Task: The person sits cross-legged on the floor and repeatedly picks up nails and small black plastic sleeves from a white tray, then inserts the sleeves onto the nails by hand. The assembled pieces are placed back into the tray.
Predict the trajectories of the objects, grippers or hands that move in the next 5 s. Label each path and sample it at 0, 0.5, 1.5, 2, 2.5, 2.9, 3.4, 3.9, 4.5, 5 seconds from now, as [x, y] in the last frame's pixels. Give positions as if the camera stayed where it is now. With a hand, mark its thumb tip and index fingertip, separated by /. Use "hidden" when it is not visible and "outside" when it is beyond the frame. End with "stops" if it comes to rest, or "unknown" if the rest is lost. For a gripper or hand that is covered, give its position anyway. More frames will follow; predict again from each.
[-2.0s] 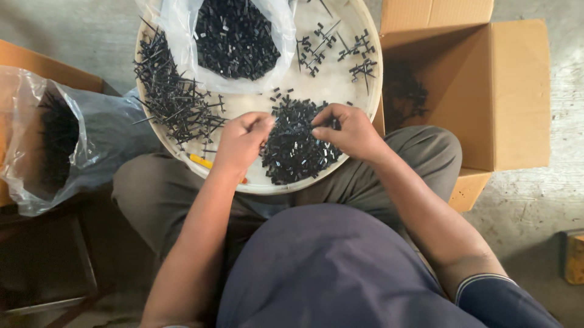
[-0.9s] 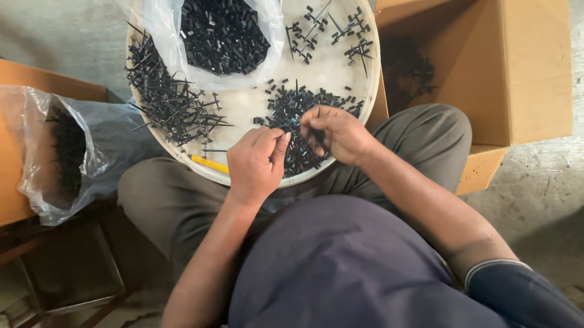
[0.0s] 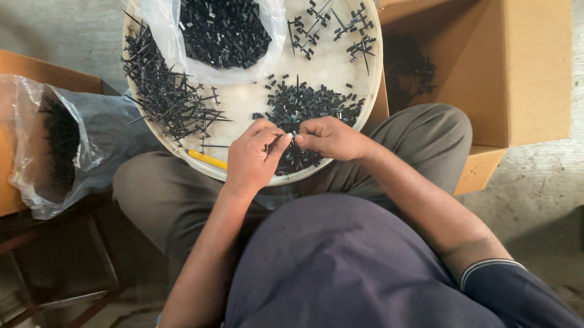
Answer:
black plastic stem with sleeves: [290, 138] [277, 135] [270, 127] [282, 138] [280, 140] [278, 142] [275, 145] [281, 152] [232, 132] hidden
black plastic stem with sleeves: [297, 89] [297, 89] [297, 89] [297, 89] [297, 89] [297, 89] [297, 89] [297, 89] [297, 89] [280, 119]
left hand: [289, 136]/[280, 137] [275, 125]/[269, 147] [258, 122]/[265, 130] [278, 138]/[285, 137] [286, 138]/[286, 137] [277, 135]/[278, 132] [277, 142]/[275, 141] [277, 157]/[272, 158] [237, 129]/[236, 131] [264, 136]/[259, 133]
right hand: [297, 140]/[310, 148] [289, 135]/[300, 139] [310, 124]/[306, 127] [315, 123]/[305, 123] [260, 145]/[257, 141] [262, 146]/[256, 145] [296, 112]/[297, 126] [286, 158]/[294, 164] [306, 100]/[307, 100] [282, 112]/[290, 108]

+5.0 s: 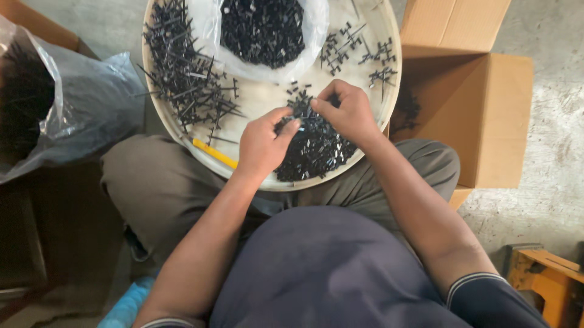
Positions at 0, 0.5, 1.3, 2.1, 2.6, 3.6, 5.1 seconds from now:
black plastic stem with sleeves: [304, 113] [304, 129] [312, 134] [312, 133] [306, 131] [308, 130] [293, 131]
left hand: [298, 124]/[289, 121] [302, 126]/[301, 129] [313, 131]/[307, 132] [310, 127]/[300, 134] [304, 123]/[303, 129] [310, 131]/[309, 133] [293, 117]/[290, 136]
right hand: [315, 105]/[322, 104] [323, 114]/[320, 117] [325, 130]/[324, 138] [315, 140]/[325, 142] [331, 116]/[331, 123] [318, 133]/[315, 131] [303, 140]/[313, 140]

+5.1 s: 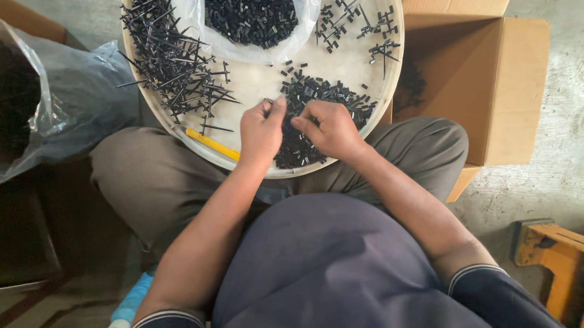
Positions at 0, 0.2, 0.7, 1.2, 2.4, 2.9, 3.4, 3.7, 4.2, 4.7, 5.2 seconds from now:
black plastic stem with sleeves: [287, 115] [253, 107] [194, 91] hidden hidden hidden hidden hidden hidden hidden hidden
black plastic stem with sleeves: [328, 32] [328, 32] [328, 32] [331, 49] [309, 111] [301, 111] [302, 117] [287, 114] [309, 121] [295, 111] [306, 111]
left hand: [284, 100]/[283, 121] [253, 91]/[261, 107] [207, 83]/[192, 77] [215, 85]/[192, 72] [307, 116]/[299, 117] [301, 112]/[299, 114] [300, 111]/[291, 115] [291, 104]/[285, 120] [306, 119]/[295, 124] [296, 104]/[286, 116] [306, 115]/[300, 119]
right hand: [295, 125]/[307, 125] [298, 120]/[314, 123] [332, 98]/[333, 87] [330, 68]/[335, 67] [309, 97]/[308, 112] [324, 91]/[320, 105] [306, 121]/[313, 128] [302, 128]/[316, 129] [312, 123]/[321, 124] [322, 118]/[316, 112] [315, 115]/[314, 114]

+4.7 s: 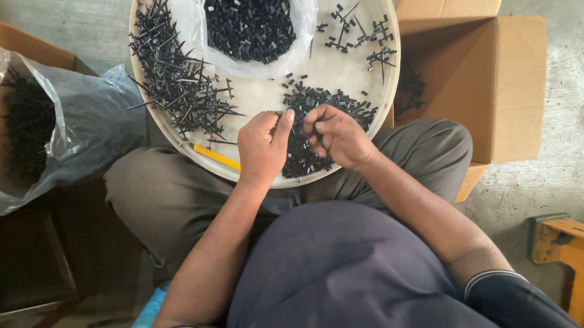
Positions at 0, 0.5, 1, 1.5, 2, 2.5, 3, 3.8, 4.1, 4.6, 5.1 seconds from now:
black plastic stem with sleeves: [290, 120] [302, 119] [300, 122] [291, 134] [260, 130] hidden hidden hidden hidden hidden hidden
black plastic stem with sleeves: [316, 31] [316, 31] [316, 31] [316, 31] [316, 31] [316, 40] [312, 121] [306, 129] [291, 132] [305, 128] [298, 122]
left hand: [292, 114]/[283, 126] [303, 123]/[297, 127] [304, 122]/[297, 126] [286, 122]/[280, 136] [268, 118]/[262, 125] [289, 122]/[283, 110] [306, 125]/[302, 123] [300, 125]/[294, 128] [283, 114]/[277, 130] [298, 128]/[303, 128] [293, 124]/[294, 123]
right hand: [318, 125]/[312, 120] [311, 122]/[311, 122] [326, 110]/[320, 114] [302, 144]/[313, 144] [331, 37]/[336, 38] [330, 50]/[339, 48] [318, 120]/[319, 125] [316, 125]/[316, 132] [305, 138]/[315, 138] [326, 114]/[312, 122] [321, 115]/[317, 120]

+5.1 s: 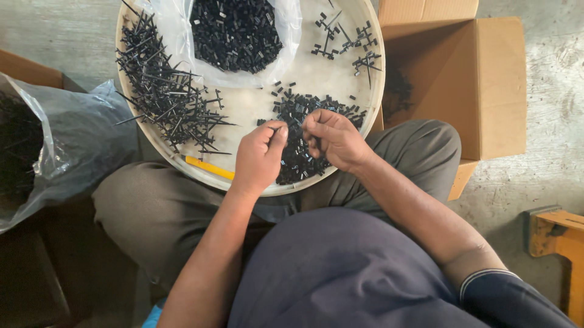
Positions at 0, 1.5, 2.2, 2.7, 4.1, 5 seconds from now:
black plastic stem with sleeves: [290, 130] [278, 144] [253, 142] hidden hidden hidden
black plastic stem with sleeves: [328, 31] [328, 31] [325, 40] [300, 126] [295, 128] [282, 133]
left hand: [286, 131]/[287, 131] [267, 128]/[266, 141] [257, 119]/[259, 142] [287, 130]/[284, 121] [286, 127]/[288, 130] [282, 124]/[277, 137]
right hand: [313, 122]/[310, 127] [290, 154]/[300, 152] [334, 51]/[328, 73] [316, 120]/[319, 134] [305, 118]/[306, 129] [293, 140]/[306, 141]

